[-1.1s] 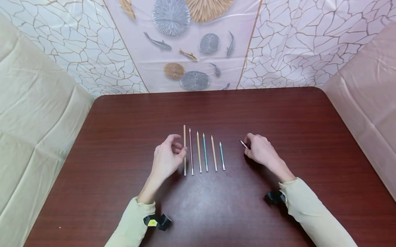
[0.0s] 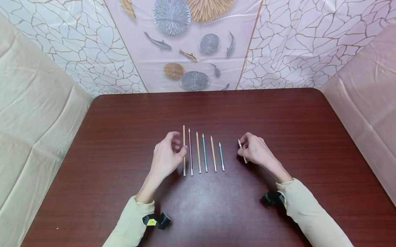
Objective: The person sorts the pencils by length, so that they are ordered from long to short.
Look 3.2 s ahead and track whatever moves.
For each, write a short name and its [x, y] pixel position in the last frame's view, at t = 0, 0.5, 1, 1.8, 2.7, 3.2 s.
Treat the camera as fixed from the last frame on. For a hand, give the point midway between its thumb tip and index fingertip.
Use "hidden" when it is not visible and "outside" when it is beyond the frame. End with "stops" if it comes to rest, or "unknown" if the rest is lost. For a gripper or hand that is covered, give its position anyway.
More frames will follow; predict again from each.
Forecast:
shortest pencil: [243, 151] [240, 152] [237, 154] [231, 156] stops
right hand: [245, 147] [242, 148] [240, 149] [234, 151] stops

